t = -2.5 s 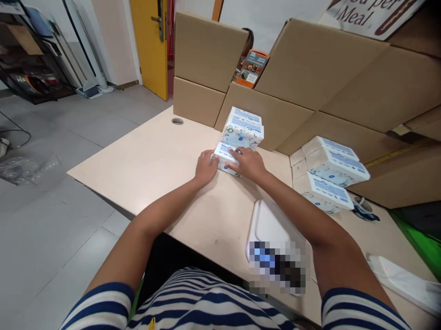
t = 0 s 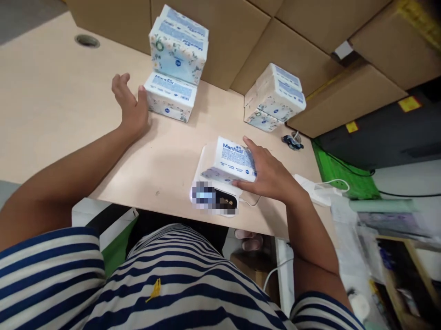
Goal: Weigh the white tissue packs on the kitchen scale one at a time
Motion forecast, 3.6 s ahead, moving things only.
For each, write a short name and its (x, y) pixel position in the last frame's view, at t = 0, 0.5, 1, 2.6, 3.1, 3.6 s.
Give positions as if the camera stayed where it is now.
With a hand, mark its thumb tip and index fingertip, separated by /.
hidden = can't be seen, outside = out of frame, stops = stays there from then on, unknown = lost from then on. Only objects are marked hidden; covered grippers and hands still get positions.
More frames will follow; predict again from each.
left hand: (142, 95)/(126, 78) (144, 97)/(132, 79) (138, 91)/(129, 77) (128, 86)/(125, 76) unknown
right hand: (231, 182)/(239, 136) (232, 185)/(236, 142) (240, 186)/(243, 139) unknown

